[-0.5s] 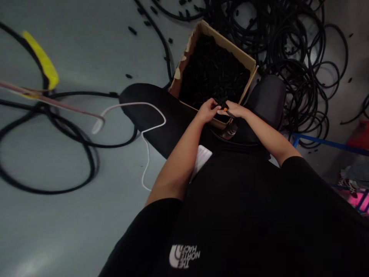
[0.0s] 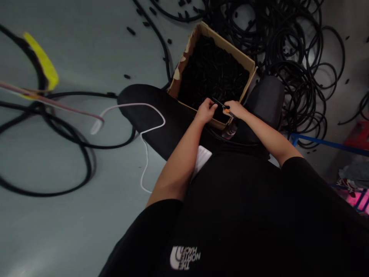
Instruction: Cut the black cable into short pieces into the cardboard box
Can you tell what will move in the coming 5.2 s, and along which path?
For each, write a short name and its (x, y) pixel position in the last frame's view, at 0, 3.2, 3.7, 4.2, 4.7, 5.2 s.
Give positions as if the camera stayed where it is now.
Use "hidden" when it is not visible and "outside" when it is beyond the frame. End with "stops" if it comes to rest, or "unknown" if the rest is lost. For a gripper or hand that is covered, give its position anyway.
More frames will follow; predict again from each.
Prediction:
black cable: (213, 104) hidden (220, 98) (219, 97) (219, 94) (218, 95)

